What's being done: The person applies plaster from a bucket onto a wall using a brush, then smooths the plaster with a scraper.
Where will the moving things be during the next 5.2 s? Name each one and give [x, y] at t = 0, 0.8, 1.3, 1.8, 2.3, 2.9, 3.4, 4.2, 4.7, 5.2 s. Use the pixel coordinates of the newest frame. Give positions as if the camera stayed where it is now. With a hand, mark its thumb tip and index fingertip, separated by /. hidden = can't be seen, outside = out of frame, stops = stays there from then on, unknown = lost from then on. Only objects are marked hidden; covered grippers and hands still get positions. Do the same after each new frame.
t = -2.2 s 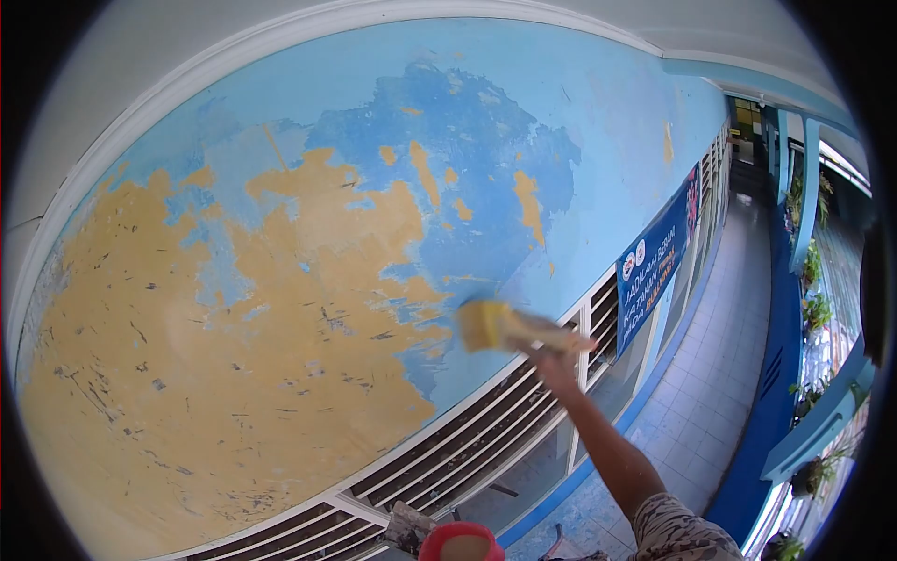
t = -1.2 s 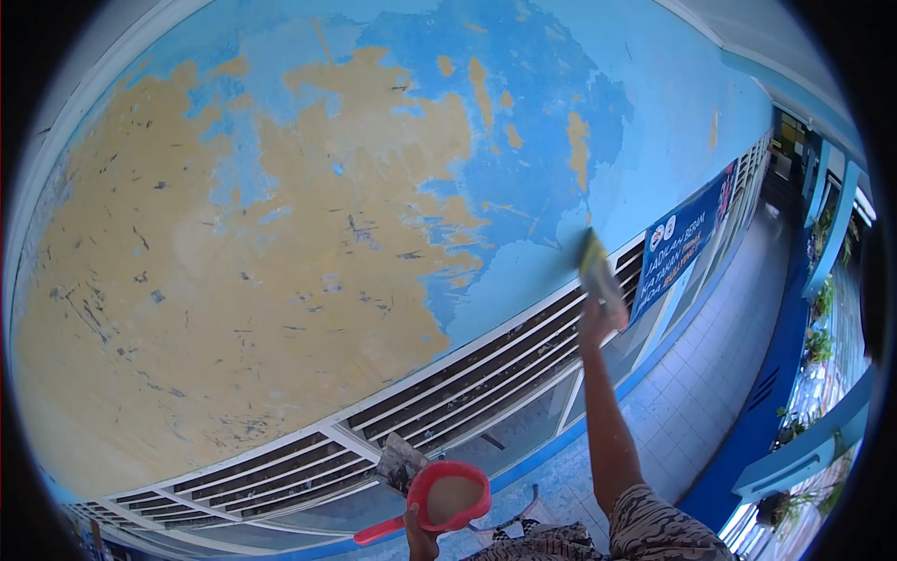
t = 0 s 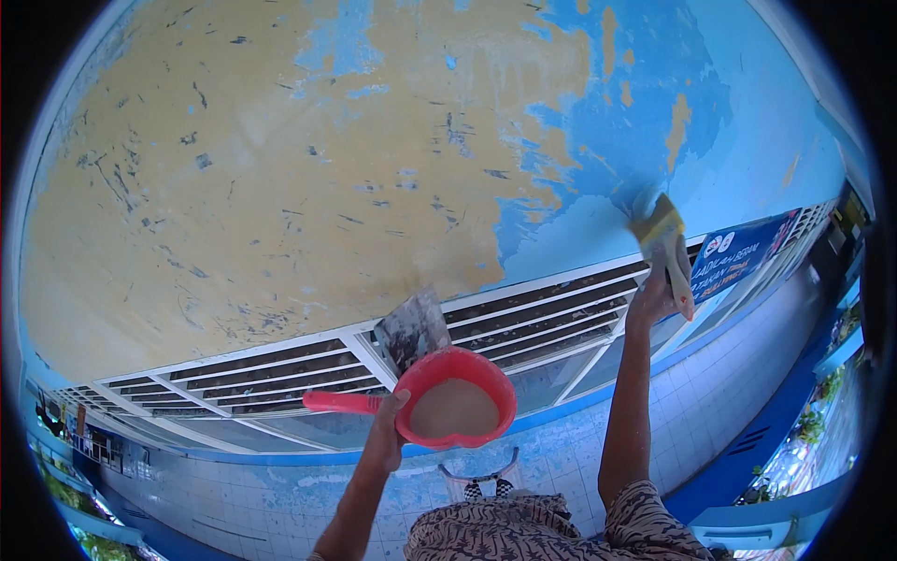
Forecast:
wide paintbrush with wooden handle: [664, 241] [705, 105] [742, 67] [393, 11] outside outside [501, 315] [553, 262] [565, 275] [561, 275]
red plastic scoop bucket with handle: [453, 401] [506, 326] [530, 325] [553, 332] [487, 360] [462, 370] [486, 378] [492, 354] [483, 355] [482, 360]
flat rectangular metal scraper: [413, 331] [488, 216] [506, 213] [535, 225] [455, 253] [422, 267] [444, 255] [443, 222] [440, 230] [441, 235]
left hand: [400, 388]/[420, 380] [452, 272]/[477, 275] [477, 272]/[500, 278] [507, 278]/[519, 283] [424, 321]/[454, 314] [395, 335]/[429, 326] [416, 326]/[450, 319] [419, 297]/[448, 293] [415, 307]/[444, 296] [411, 310]/[439, 302]
right hand: [652, 251]/[666, 242] [707, 124]/[716, 116] [735, 68]/[741, 58] [433, 20]/outside outside outside [505, 332]/[496, 286] [553, 288]/[551, 236] [573, 266]/[563, 216] [567, 272]/[555, 228]

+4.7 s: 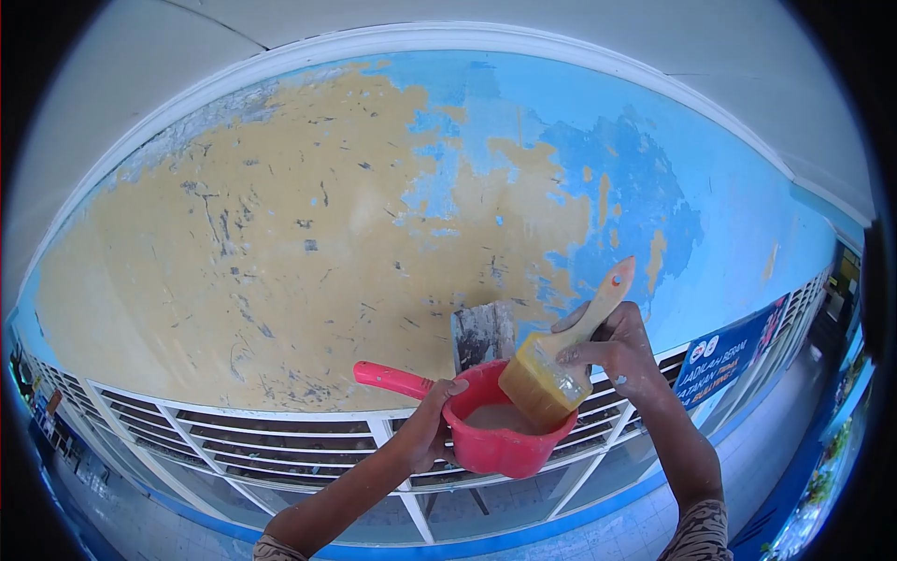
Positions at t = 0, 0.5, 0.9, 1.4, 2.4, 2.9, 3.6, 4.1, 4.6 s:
wide paintbrush with wooden handle: [563, 358] [561, 360] [560, 365] [523, 158] [371, 155] [710, 219] [715, 161] [555, 147] [721, 148]
red plastic scoop bucket with handle: [505, 424] [503, 428] [503, 428] [492, 427] [466, 461] [435, 479] [499, 458] [495, 457] [482, 463]
flat rectangular metal scraper: [482, 335] [481, 339] [481, 339] [472, 345] [447, 387] [414, 409] [491, 384] [488, 390] [472, 398]
left hand: [464, 381]/[476, 385] [460, 384]/[472, 390] [458, 385]/[472, 389] [444, 389]/[465, 396] [422, 433]/[441, 430] [393, 453]/[416, 449] [456, 427]/[477, 424] [449, 440]/[468, 447] [438, 442]/[457, 448]
right hand: [568, 352]/[563, 324] [564, 357]/[558, 332] [567, 356]/[559, 331] [550, 162]/[540, 143] [396, 171]/[385, 136] [712, 212]/[716, 207] [720, 164]/[726, 158] [574, 161]/[561, 141] [723, 156]/[727, 151]

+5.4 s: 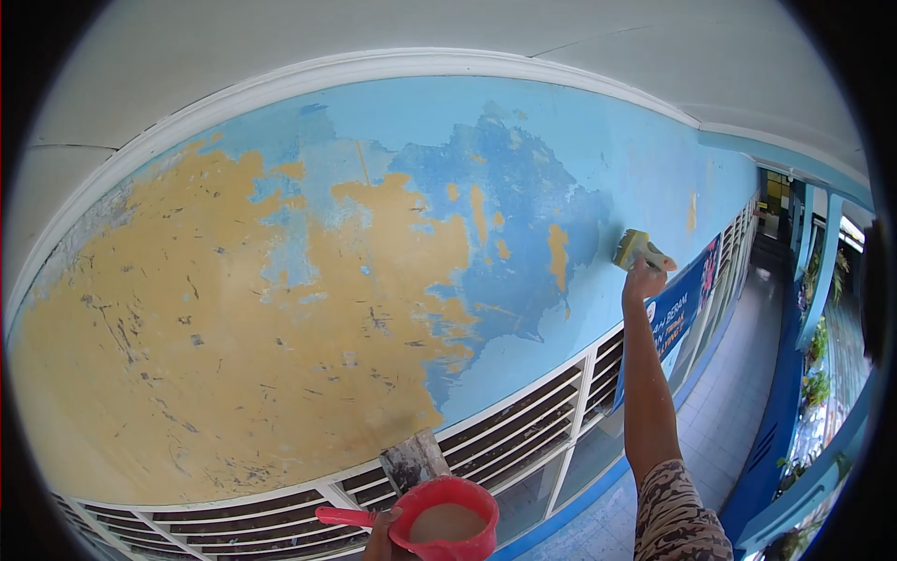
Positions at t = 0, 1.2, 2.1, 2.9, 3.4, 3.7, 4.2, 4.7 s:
wide paintbrush with wooden handle: [638, 251] [302, 233] [586, 346] [587, 363] [618, 320] [581, 328] [650, 299] [535, 359]
red plastic scoop bucket with handle: [444, 520] [435, 540] [421, 558] [411, 560] [418, 553] stops
flat rectangular metal scraper: [415, 461] [389, 492] [376, 514] [370, 514] [378, 504] [381, 509] stops
left hand: [393, 512]/[415, 509] [385, 543]/[402, 534] outside/[393, 551] outside/[381, 553] [370, 550]/[380, 544] [371, 555]/[383, 548] [372, 560]/[377, 552] [376, 558]/[390, 551]
right hand: [633, 251]/[642, 249] [300, 257]/[293, 228] [578, 355]/[591, 345] [586, 373]/[593, 365] [623, 322]/[630, 312] [577, 334]/[583, 328] [641, 301]/[647, 290] [546, 373]/[549, 357]

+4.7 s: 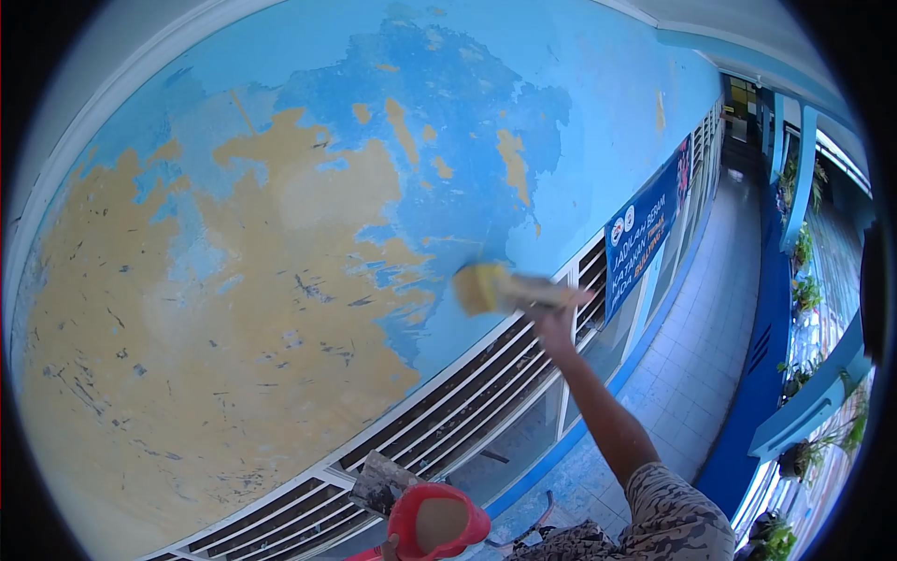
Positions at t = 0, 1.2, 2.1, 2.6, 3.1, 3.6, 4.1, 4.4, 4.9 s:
wide paintbrush with wooden handle: [507, 290] [475, 482] [504, 481] [431, 486] [460, 466] [405, 472] [393, 459] [378, 448] [355, 400]
red plastic scoop bucket with handle: [437, 523] [468, 508] [477, 519] [438, 502] [457, 486] [403, 494] [403, 480] [386, 469] [354, 420]
flat rectangular metal scraper: [384, 484] [416, 465] [455, 447] [536, 439] [570, 466] [562, 418] [583, 347] [614, 309] [538, 322]
left hand: [389, 537]/[403, 524] [429, 522]/[436, 511] [420, 521]/[434, 505] [404, 520]/[417, 508] [416, 503]/[431, 491] [382, 544]/[368, 475] [353, 511]/[373, 504] [324, 502]/[350, 481] [272, 443]/[312, 423]
right hand: [523, 305]/[523, 286] [515, 444]/[514, 433] [508, 481]/[494, 474] [530, 467]/[514, 451] [501, 481]/[502, 462] [475, 457]/[476, 435] [520, 397]/[533, 368] [606, 334]/[604, 320] [537, 324]/[539, 308]

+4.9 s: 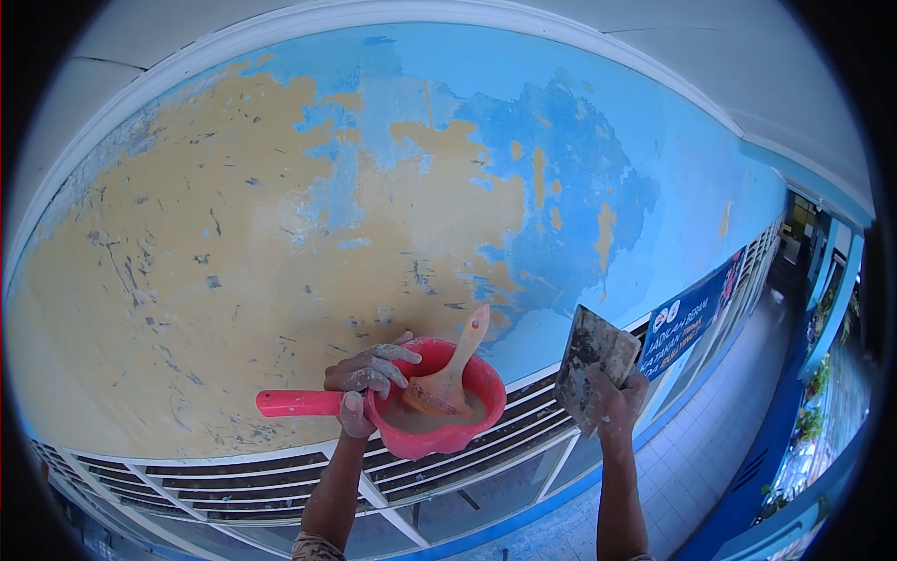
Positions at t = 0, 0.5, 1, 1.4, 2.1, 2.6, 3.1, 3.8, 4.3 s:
wide paintbrush with wooden handle: [444, 383] [426, 362] [431, 362] [432, 359] [392, 337] stops
red plastic scoop bucket with handle: [436, 400] [412, 375] [418, 380] [417, 376] [375, 353] stops
flat rectangular metal scraper: [596, 367] [520, 317] [516, 305] [516, 287] [533, 235] [533, 266] [530, 177] [502, 174] [508, 161]
left hand: [355, 397]/[384, 394] [328, 358]/[360, 359] [333, 347]/[367, 348] [324, 357]/[365, 353] [277, 350]/[320, 349] [284, 359]/[327, 348] [288, 362]/[329, 350] [283, 365]/[328, 350] [274, 370]/[325, 354]
right hand: [596, 368]/[599, 357] [512, 339]/[510, 307] [499, 324]/[504, 294] [499, 309]/[508, 273] [526, 259]/[533, 224] [530, 285]/[531, 244] [530, 208]/[533, 177] [511, 212]/[494, 166] [517, 194]/[501, 151]

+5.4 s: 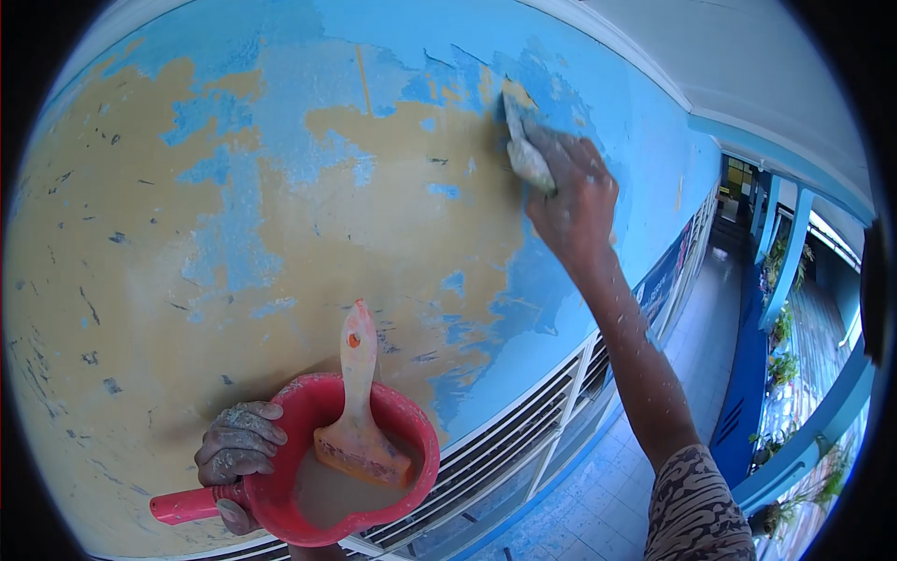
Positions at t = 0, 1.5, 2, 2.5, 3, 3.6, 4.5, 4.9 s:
wide paintbrush with wooden handle: [357, 424] [360, 426] [359, 426] [355, 428] [357, 430] [343, 399] [217, 342] [214, 341]
red plastic scoop bucket with handle: [342, 459] [340, 460] [341, 460] [337, 463] [340, 462] [323, 438] [202, 407] [200, 407]
flat rectangular metal scraper: [526, 140] [530, 140] [510, 135] [470, 176] [470, 79] [430, 106] [421, 112] [464, 54]
left hand: [236, 511]/[274, 469] [236, 516]/[276, 469] [231, 512]/[271, 461] [231, 527]/[274, 470] [231, 520]/[275, 469] [185, 488]/[248, 441] [67, 426]/[119, 403] [71, 434]/[122, 412]
right hand: [542, 185]/[530, 135] [541, 195]/[534, 138] [523, 180]/[515, 123] [503, 207]/[475, 158] [506, 128]/[481, 80] [473, 156]/[437, 88] [448, 154]/[430, 101] [474, 104]/[467, 43]

